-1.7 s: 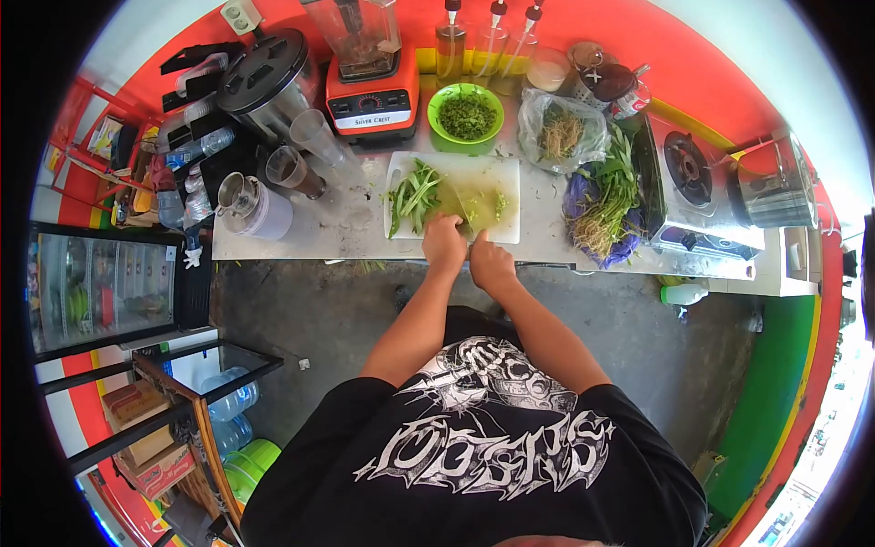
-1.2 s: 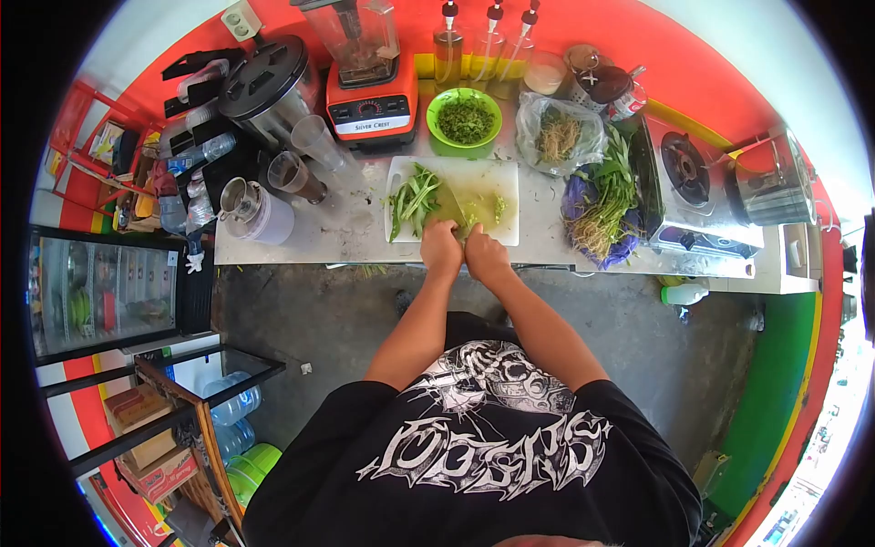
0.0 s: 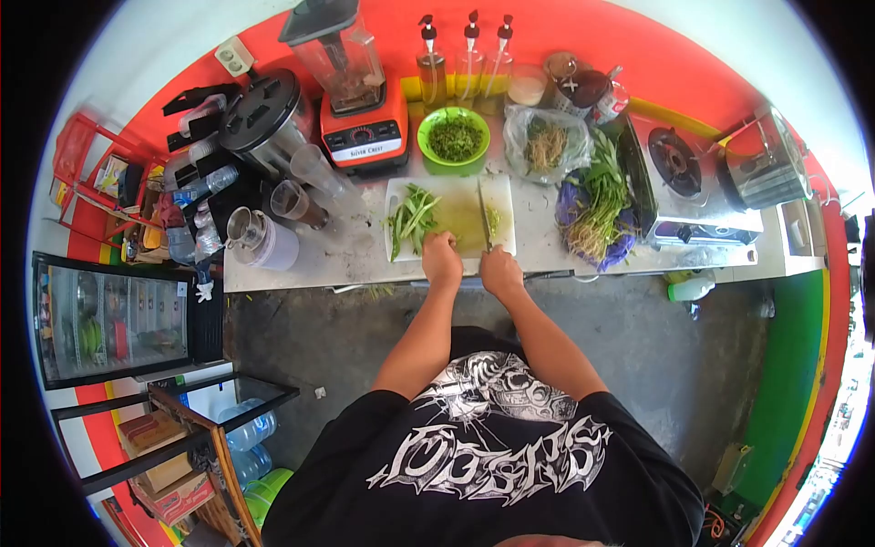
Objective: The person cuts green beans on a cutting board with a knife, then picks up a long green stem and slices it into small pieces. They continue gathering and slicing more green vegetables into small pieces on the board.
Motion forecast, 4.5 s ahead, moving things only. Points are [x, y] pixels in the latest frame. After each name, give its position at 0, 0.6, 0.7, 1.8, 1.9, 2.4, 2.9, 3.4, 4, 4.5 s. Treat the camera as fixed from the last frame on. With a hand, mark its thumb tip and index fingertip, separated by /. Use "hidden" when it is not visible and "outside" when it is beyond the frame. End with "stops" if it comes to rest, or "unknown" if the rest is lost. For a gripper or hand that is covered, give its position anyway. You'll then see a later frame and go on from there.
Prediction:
kitchen knife: [485, 226] [474, 238] [472, 238] [472, 239] [472, 240] [468, 233] [469, 238] [470, 241] [468, 238] [462, 227]
right hand: [482, 250]/[496, 254] [477, 266]/[490, 266] [478, 267]/[489, 263] [477, 267]/[492, 266] [479, 272]/[494, 270] [474, 265]/[488, 261] [477, 271]/[490, 268] [480, 274]/[492, 270] [484, 273]/[491, 266] [483, 265]/[487, 255]

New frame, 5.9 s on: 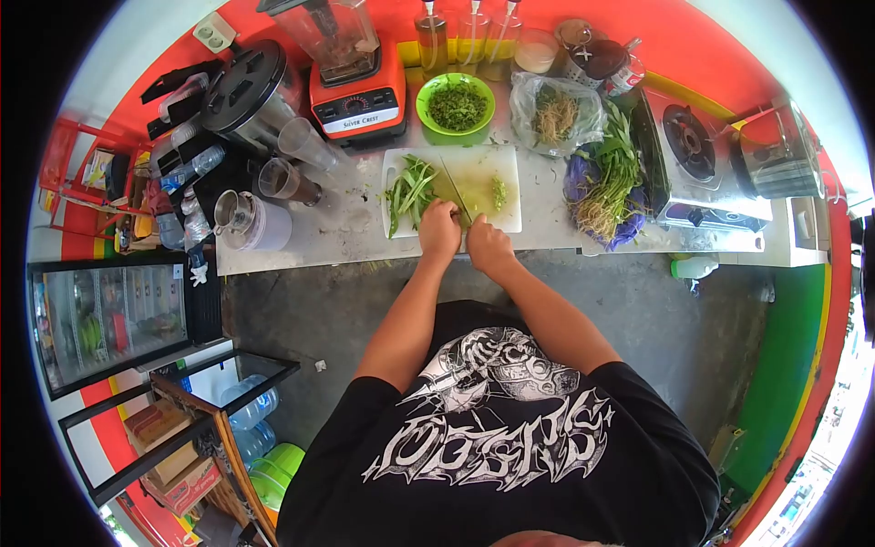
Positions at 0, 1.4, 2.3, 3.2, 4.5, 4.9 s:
kitchen knife: [459, 198] [455, 193] [457, 203] [467, 196] [492, 197] [492, 196]
long green stem: hidden hidden hidden hidden [430, 193] [462, 190]
left hand: [454, 210]/[456, 208] [453, 213]/[454, 211] [453, 213]/[453, 209] [454, 205]/[453, 205] [426, 210]/[417, 205] [455, 211]/[451, 205]
right hand: [474, 236]/[482, 228] [469, 232]/[477, 222] [475, 243]/[480, 233] [468, 224]/[482, 226] [490, 228]/[504, 233] [491, 228]/[505, 232]

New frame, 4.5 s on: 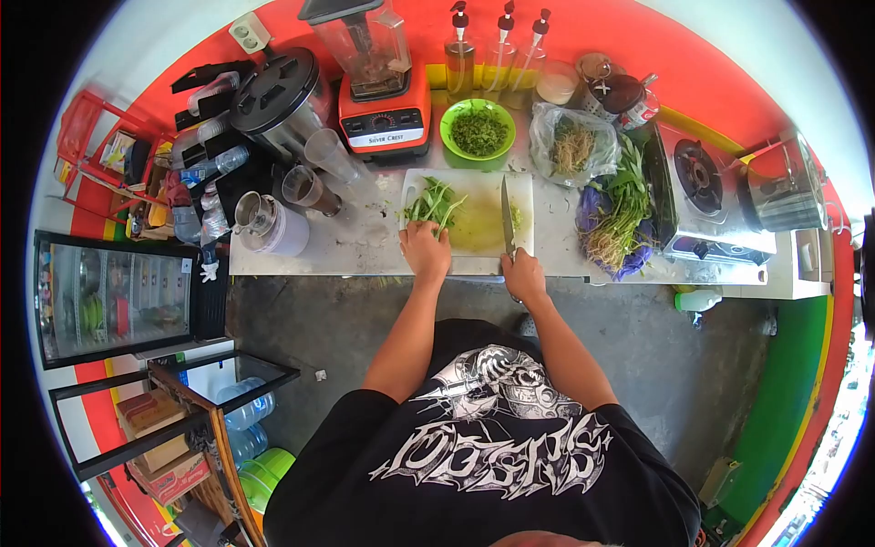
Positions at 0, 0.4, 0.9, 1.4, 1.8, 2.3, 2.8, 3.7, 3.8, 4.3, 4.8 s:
long green stem: [448, 215] [479, 214] [483, 227] [483, 230] [484, 230] [482, 231] [484, 230] [479, 233] stops
left hand: [443, 230]/[435, 225] [471, 234]/[468, 228] [462, 242]/[472, 227] [457, 244]/[483, 228] [458, 246]/[482, 228] [458, 247]/[483, 228] [457, 245]/[482, 226] stops

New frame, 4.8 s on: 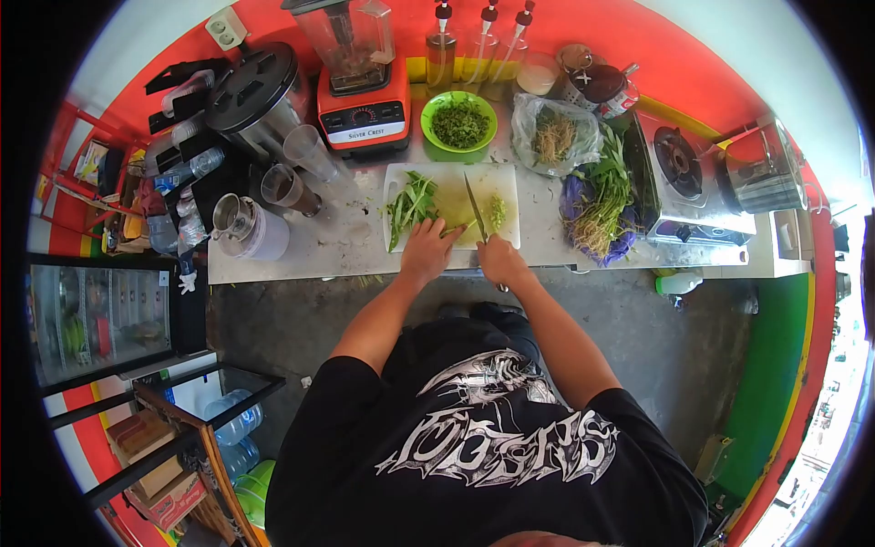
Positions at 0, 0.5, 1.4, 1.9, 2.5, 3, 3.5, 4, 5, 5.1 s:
right hand: [479, 240]/[491, 245] [476, 241]/[488, 246] [471, 238]/[484, 244] [471, 237]/[484, 243] [488, 245]/[500, 243] [480, 258]/[494, 257] [478, 257]/[491, 258] [478, 259]/[489, 252] [476, 250]/[484, 247] [477, 258]/[484, 255]

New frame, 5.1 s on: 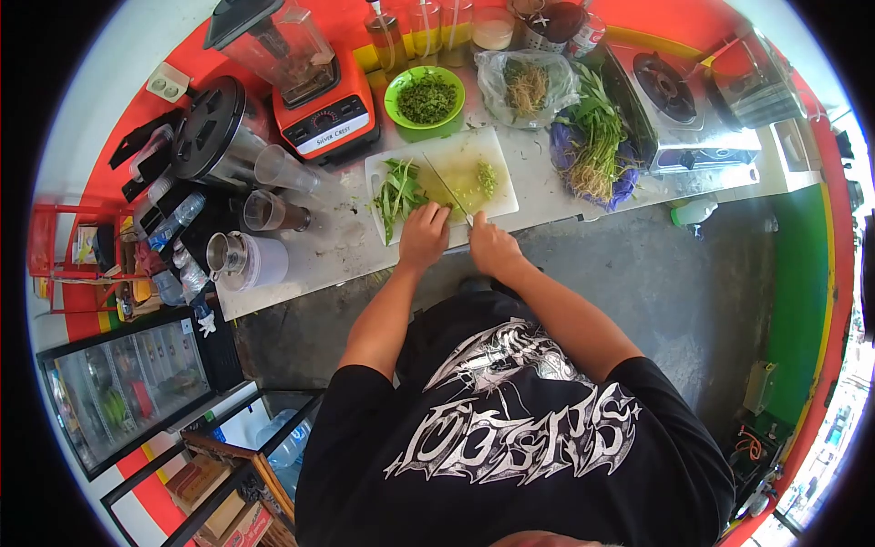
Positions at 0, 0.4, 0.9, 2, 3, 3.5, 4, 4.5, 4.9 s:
kitchen knife: [453, 196] [449, 192] [451, 196] [446, 196] [441, 192] [477, 179] [482, 181] [455, 202] [459, 211]
right hand: [476, 230]/[482, 225] [474, 225]/[482, 219] [477, 234]/[484, 225] [475, 230]/[479, 221] [461, 221]/[471, 216] [491, 217]/[504, 213] [504, 215]/[515, 210] [478, 229]/[491, 226] [483, 246]/[493, 239]

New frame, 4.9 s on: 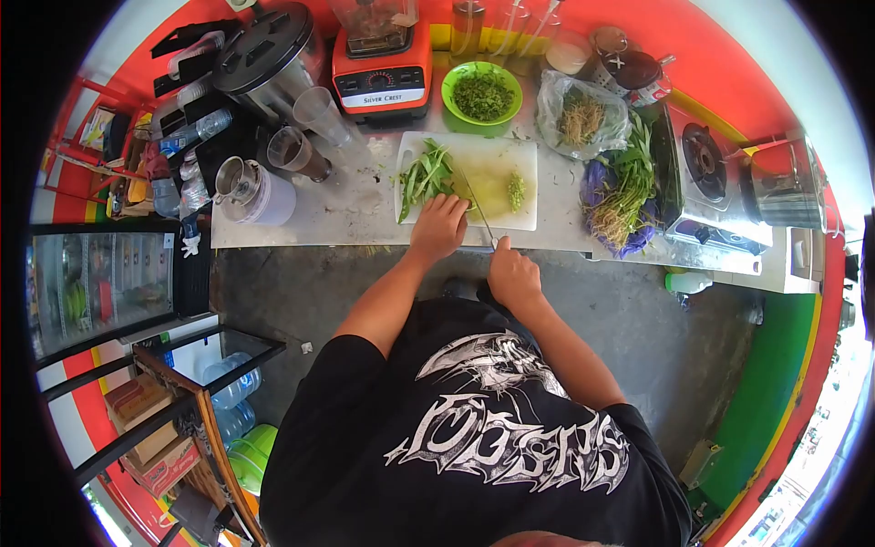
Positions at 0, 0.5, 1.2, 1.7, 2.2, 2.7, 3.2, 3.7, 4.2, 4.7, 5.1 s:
kitchen knife: [481, 213] [478, 208] [473, 199] [477, 210] [475, 205] [472, 202] [473, 205] [491, 202] [505, 205] [501, 221] [494, 213]
long green stem: [469, 208] [469, 208] [469, 206] [468, 207] [467, 207] [466, 207] [466, 209] [465, 210] [485, 210] stops
left hand: [463, 214]/[465, 200] [462, 214]/[466, 199] [463, 212]/[465, 201] [462, 211]/[464, 202] [461, 214]/[464, 205] [463, 212]/[465, 204] [463, 211]/[464, 206] [463, 211]/[466, 205] [487, 213]/[488, 206] [477, 214]/[487, 204] [476, 215]/[487, 203]
right hand: [494, 254]/[506, 250] [492, 252]/[501, 245] [488, 240]/[497, 233] [495, 253]/[503, 244] [488, 243]/[500, 238] [484, 241]/[498, 237] [486, 243]/[498, 241] [495, 239]/[508, 238] [511, 238]/[524, 240] [515, 259]/[524, 255] [516, 251]/[521, 243]

